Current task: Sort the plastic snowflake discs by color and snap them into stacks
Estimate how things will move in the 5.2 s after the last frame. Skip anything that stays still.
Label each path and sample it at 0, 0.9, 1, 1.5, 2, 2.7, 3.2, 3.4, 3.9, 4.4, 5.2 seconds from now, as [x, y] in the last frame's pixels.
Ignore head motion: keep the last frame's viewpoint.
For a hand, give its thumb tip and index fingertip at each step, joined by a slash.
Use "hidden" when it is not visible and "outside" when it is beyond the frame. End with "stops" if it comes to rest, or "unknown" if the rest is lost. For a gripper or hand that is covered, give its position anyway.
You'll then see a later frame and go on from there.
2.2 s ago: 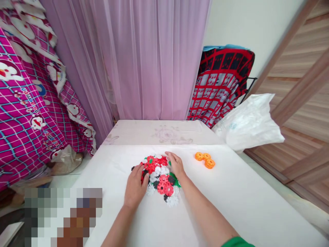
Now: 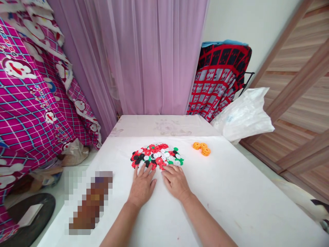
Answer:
red snowflake disc: hidden [170, 162] [170, 162] [171, 166] [158, 177] [158, 178] hidden hidden hidden hidden hidden
red snowflake disc: hidden hidden hidden hidden hidden [162, 161] [159, 177] stops
left hand: [155, 179]/[157, 169] [141, 174]/[142, 165] [140, 173]/[141, 165] [138, 170]/[139, 162] [134, 163]/[135, 156] [130, 163]/[132, 156] [131, 163]/[133, 156] [131, 162]/[133, 156] [132, 162]/[133, 156] [132, 162]/[133, 156] [135, 161]/[133, 154]
right hand: [165, 176]/[160, 174] [169, 162]/[170, 160] [168, 165]/[169, 161] [170, 169]/[168, 165] [157, 180]/[156, 174] [161, 166]/[162, 160] [159, 181]/[157, 175] [159, 181]/[157, 176] [159, 181]/[157, 176] [159, 177]/[157, 173] [163, 166]/[161, 159]

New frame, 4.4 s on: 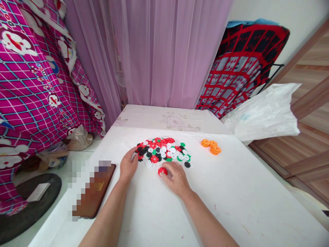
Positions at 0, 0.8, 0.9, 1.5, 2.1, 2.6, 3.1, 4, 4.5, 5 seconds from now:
red snowflake disc: hidden [169, 157] [172, 157] [167, 168] [163, 171] stops
left hand: [136, 154]/[137, 147] [139, 152]/[137, 145] [141, 149]/[135, 142] [146, 146]/[145, 140] [132, 154]/[132, 147] [134, 155]/[134, 148] stops
right hand: [163, 172]/[161, 167] [168, 160]/[166, 153] [171, 159]/[171, 153] [167, 171]/[167, 160] [161, 176]/[161, 163] [163, 175]/[161, 165] [162, 177]/[161, 164] [175, 161]/[172, 161] [175, 156]/[175, 150] [176, 160]/[174, 154]

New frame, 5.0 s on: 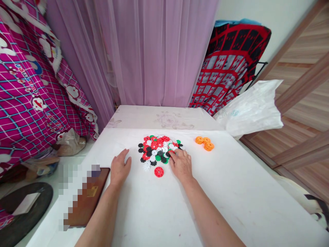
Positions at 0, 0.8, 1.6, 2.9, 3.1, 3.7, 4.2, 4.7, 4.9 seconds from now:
red snowflake disc: hidden [172, 153] [159, 171] [159, 172] [159, 172] [159, 172] [159, 172] [159, 172] hidden
red snowflake disc: hidden hidden hidden [175, 144] [174, 149] [172, 166] [172, 167] [165, 168] [160, 169]
right hand: [172, 159]/[169, 154] [173, 156]/[173, 152] [159, 176]/[160, 170] [176, 146]/[174, 145] [177, 149]/[174, 149] [171, 169]/[172, 166] [171, 172]/[171, 167] [165, 172]/[165, 164] [160, 174]/[159, 167]

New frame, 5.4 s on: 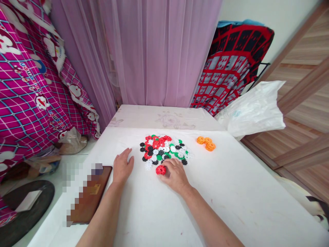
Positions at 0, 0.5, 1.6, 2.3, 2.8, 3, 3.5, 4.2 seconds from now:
right hand: [160, 174]/[161, 168] [161, 175]/[161, 168] [162, 173]/[162, 167] [162, 173]/[162, 167] [168, 145]/[168, 141] [163, 140]/[163, 135] [177, 148]/[173, 148] [166, 146]/[166, 141]

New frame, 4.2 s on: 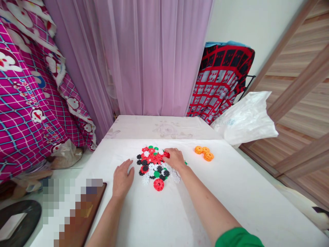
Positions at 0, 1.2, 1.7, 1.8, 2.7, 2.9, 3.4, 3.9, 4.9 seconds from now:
red snowflake disc: [167, 154] [160, 183] [159, 184] [159, 184] [159, 184] [159, 184] [159, 184] hidden hidden
red snowflake disc: hidden [172, 160] [172, 160] [172, 160] [173, 158] [173, 158] [174, 158] [160, 182] [159, 184]
right hand: [164, 158]/[164, 152] [164, 189]/[162, 174] [166, 194]/[162, 178] [166, 192]/[162, 178] [173, 161]/[175, 155] [172, 161]/[175, 155] [174, 160]/[174, 155] [161, 186]/[159, 180] [157, 187]/[154, 179]

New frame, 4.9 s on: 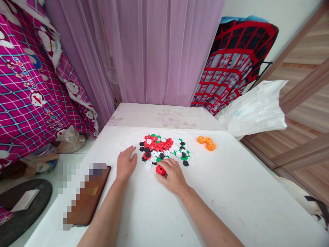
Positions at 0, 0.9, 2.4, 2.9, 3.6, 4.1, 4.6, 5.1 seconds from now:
red snowflake disc: hidden hidden [170, 155] [162, 167] [161, 170] [161, 170] [161, 170] hidden
red snowflake disc: hidden hidden hidden hidden [168, 144] [168, 144] [165, 166] [162, 168]
right hand: [158, 172]/[156, 165] [175, 155]/[172, 155] [169, 158]/[171, 153] [165, 173]/[163, 165] [172, 152]/[168, 151] [168, 147]/[166, 142] [166, 171]/[163, 162] [164, 173]/[161, 163]

